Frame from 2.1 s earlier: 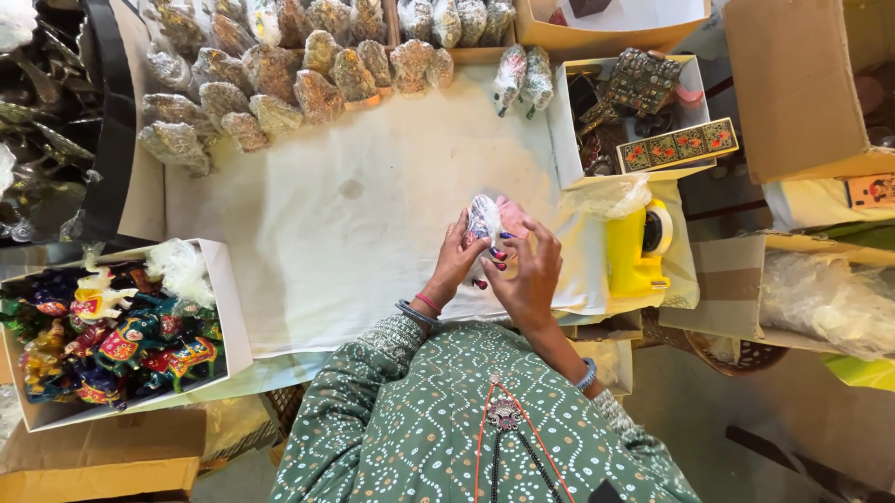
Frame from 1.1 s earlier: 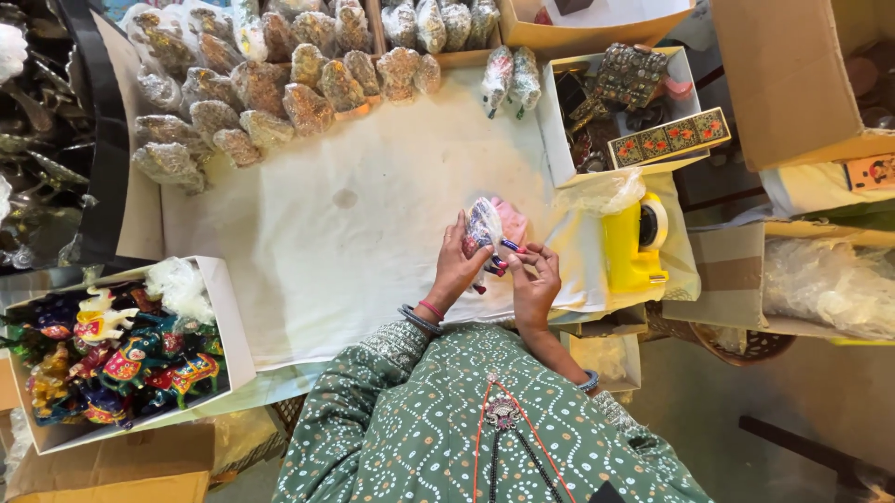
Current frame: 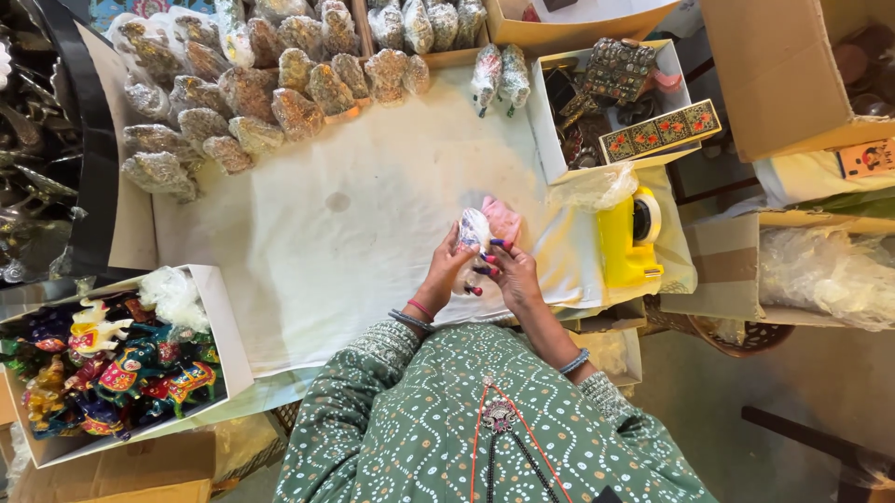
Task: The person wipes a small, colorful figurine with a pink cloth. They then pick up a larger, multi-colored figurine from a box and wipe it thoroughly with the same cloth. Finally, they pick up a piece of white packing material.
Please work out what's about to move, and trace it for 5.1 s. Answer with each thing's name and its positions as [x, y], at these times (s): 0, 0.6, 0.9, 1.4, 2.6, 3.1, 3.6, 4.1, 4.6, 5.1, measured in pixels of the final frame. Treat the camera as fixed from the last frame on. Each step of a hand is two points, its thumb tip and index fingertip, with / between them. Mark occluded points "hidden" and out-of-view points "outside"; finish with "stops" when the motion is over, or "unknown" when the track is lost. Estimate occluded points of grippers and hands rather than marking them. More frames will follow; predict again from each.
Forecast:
plastic-wrapped elephant figurine: [474, 243] [460, 246] [456, 247] [432, 234] [455, 227] [427, 215] [432, 217] [434, 218] [452, 219] [453, 228]
strip of clear tape: hidden hidden hidden hidden hidden hidden hidden [651, 251] [652, 289] [608, 286]
left hand: [477, 246]/[465, 218] [452, 235]/[468, 218] [449, 236]/[460, 219] [420, 222]/[433, 208] [453, 237]/[457, 229] [425, 221]/[430, 213] [425, 227]/[433, 217] [429, 225]/[436, 218] [444, 227]/[453, 220] [449, 236]/[454, 228]
right hand: [496, 248]/[494, 242] [481, 257]/[475, 240] [476, 249]/[465, 244] [462, 260]/[469, 234] [461, 238]/[467, 228] [553, 249]/[552, 240] [664, 259]/[661, 255] [655, 259]/[655, 261] [654, 287]/[650, 297] [612, 290]/[612, 296]

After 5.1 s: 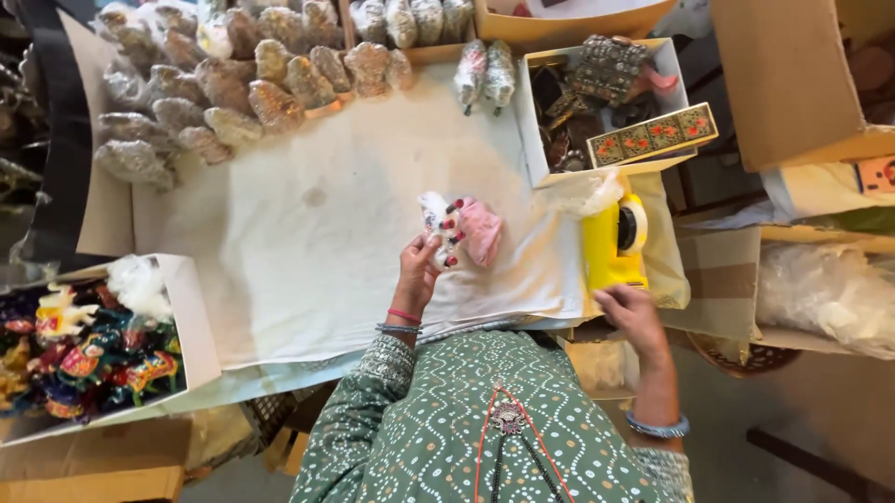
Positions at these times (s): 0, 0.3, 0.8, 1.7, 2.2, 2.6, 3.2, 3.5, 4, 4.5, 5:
plastic-wrapped elephant figurine: [439, 229] [438, 238] [434, 243] [433, 242] [435, 243] [436, 245] [424, 244] stops
strip of clear tape: [594, 293] [460, 260] [434, 261] hidden hidden hidden hidden hidden hidden hidden hidden
left hand: [435, 237]/[441, 229] [434, 248]/[439, 239] [439, 259]/[440, 247] [441, 255]/[432, 242] [441, 258]/[437, 243] [442, 260]/[437, 244] [423, 246]/[427, 240] [420, 247]/[419, 236] [421, 251]/[420, 237] [419, 250]/[425, 240] [413, 248]/[426, 240]
right hand: [598, 297]/[599, 303] [471, 262]/[478, 260] [435, 264]/[443, 260] [437, 256]/[450, 255] [438, 256]/[451, 244] [444, 255]/[453, 243] [456, 258]/[458, 248] [455, 259]/[460, 247] [443, 253]/[466, 224] [443, 255]/[455, 222] [461, 249]/[460, 231]

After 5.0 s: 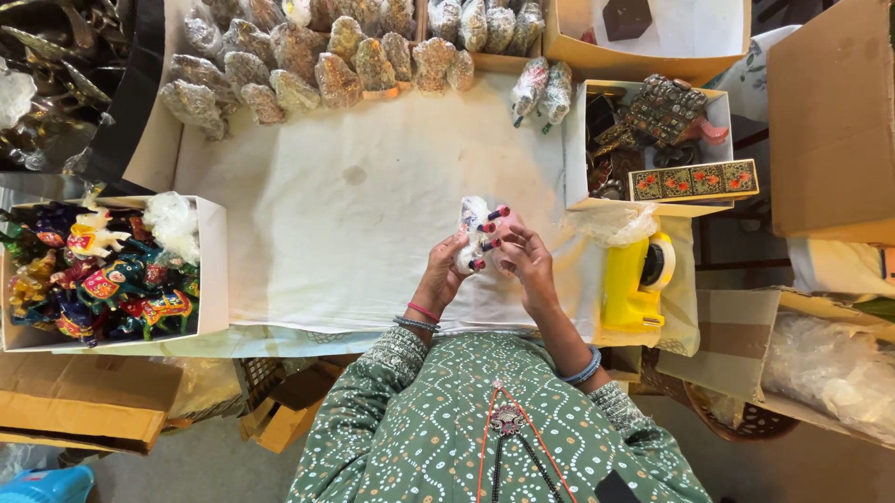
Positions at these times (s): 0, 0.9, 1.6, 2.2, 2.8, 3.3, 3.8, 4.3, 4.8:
plastic-wrapped elephant figurine: [477, 232] [472, 227] [474, 223] [484, 233] [476, 239] [486, 231] [476, 226] [456, 213] [483, 215]
left hand: [463, 235]/[475, 230] [470, 240]/[466, 224] [475, 238]/[467, 222] [473, 239]/[483, 232] [459, 238]/[482, 241] [441, 235]/[454, 239] [462, 240]/[465, 225] [448, 230]/[453, 219] [459, 232]/[467, 207]
right hand: [510, 244]/[510, 228] [491, 252]/[493, 242] [498, 252]/[499, 249] [493, 257]/[492, 259] [514, 231]/[508, 212] [490, 235]/[494, 215] [478, 242]/[481, 212] [479, 228]/[493, 197] [515, 184]/[482, 204]

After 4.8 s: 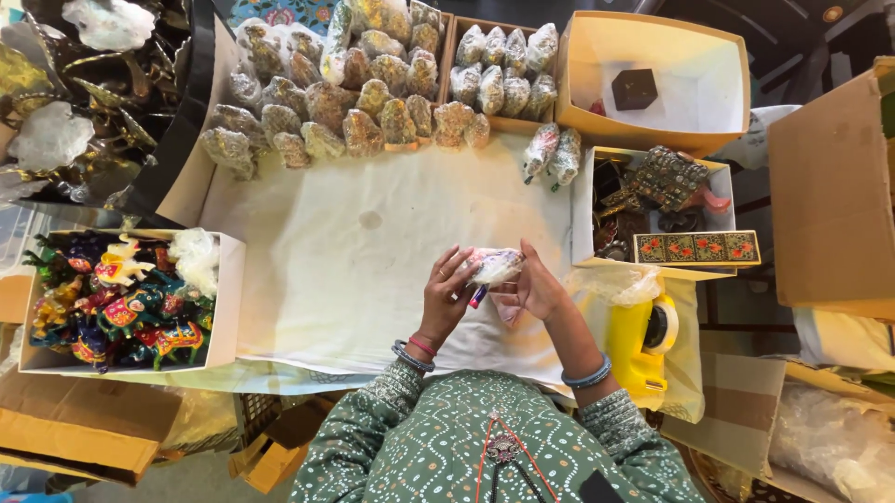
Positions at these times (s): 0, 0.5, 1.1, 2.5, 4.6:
plastic-wrapped elephant figurine: [494, 268] [483, 272] [507, 155] [517, 143] [518, 143]
pink cloth: [508, 307] [508, 307] [508, 307] hidden [477, 312]
left hand: [470, 283]/[479, 260] [464, 300]/[481, 271] [413, 294]/[415, 282] [409, 302]/[418, 292] unknown
right hand: [526, 241]/[494, 257] [501, 275]/[496, 266] [508, 175]/[518, 165] [507, 168]/[519, 170] [505, 283]/[513, 262]

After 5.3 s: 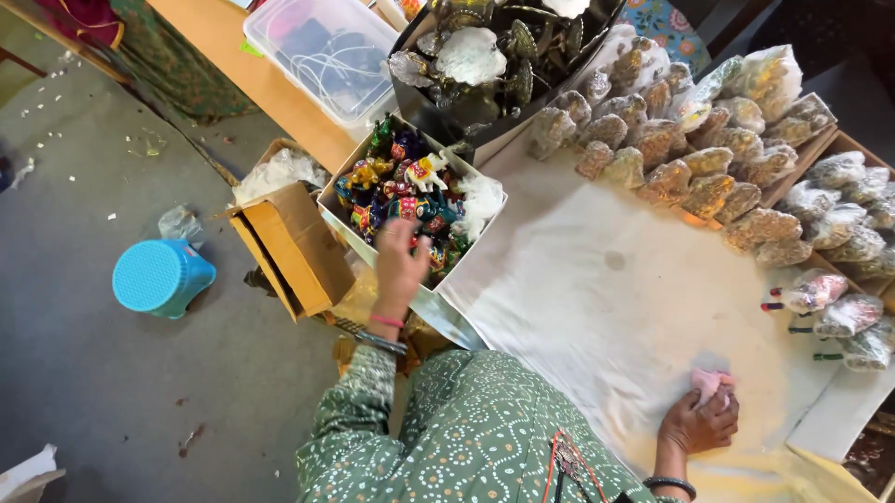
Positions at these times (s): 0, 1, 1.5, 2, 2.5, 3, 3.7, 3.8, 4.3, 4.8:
pink cloth: [710, 386] [708, 381] [704, 380] [703, 378] [703, 378] [703, 377] [700, 377] [698, 376] [701, 381] [692, 383]
dark blue elephant figurine with green and red saddle: [366, 221] [366, 221] [366, 221] [366, 221] [366, 221] [366, 221] [362, 220] [360, 216] [392, 228] [600, 317]
teal elephant figurine with red saddle: [410, 208] [424, 223] [425, 226] [416, 217] [405, 209] [401, 226] stops
green elephant figurine with red and yellow saddle: [438, 257] [438, 257] [438, 257] [438, 257] [438, 257] [427, 251] [422, 244] stops
left hand: [431, 243]/[419, 226] [447, 258]/[440, 233] [413, 237]/[396, 221] [401, 212]/[398, 209] [385, 208]/[384, 199] [432, 262]/[419, 240] [380, 236]/[359, 226] [374, 232]/[359, 224] [365, 213]/[376, 222] [601, 282]/[593, 296]
right hand: [698, 393]/[719, 390] [692, 383]/[717, 385] [688, 383]/[714, 384] [686, 383]/[714, 382] [688, 382]/[717, 381] [685, 382]/[712, 380] stops

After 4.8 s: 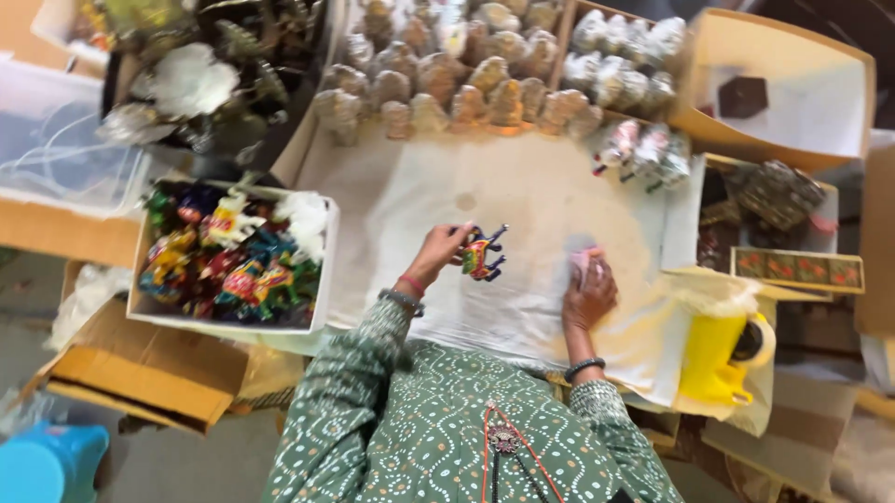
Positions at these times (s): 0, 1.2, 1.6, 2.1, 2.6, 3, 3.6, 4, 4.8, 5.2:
pink cloth: [585, 261] [520, 227] [523, 221] [531, 215] [550, 240] [587, 250] [530, 255] [530, 242] [546, 257] [561, 254]
dark blue elephant figurine with green and red saddle: [482, 254] [510, 250] [515, 248] [521, 245] [529, 253] [533, 253] [532, 264] [528, 261] [524, 253] [529, 252]
left hand: [467, 222]/[469, 237] [513, 259]/[499, 237] [515, 262]/[500, 241] [518, 262]/[503, 240] [529, 267]/[518, 248] [522, 265]/[515, 247] [518, 269]/[522, 252] [516, 268]/[519, 251] [519, 260]/[512, 248] [517, 259]/[512, 246]
right hand: [575, 264]/[593, 257] [515, 245]/[524, 224] [524, 230]/[533, 222] [531, 233]/[539, 216] [539, 245]/[543, 231] [577, 237]/[605, 228] [524, 237]/[529, 237] [536, 253]/[536, 240] [550, 276]/[549, 251] [568, 265]/[571, 246]

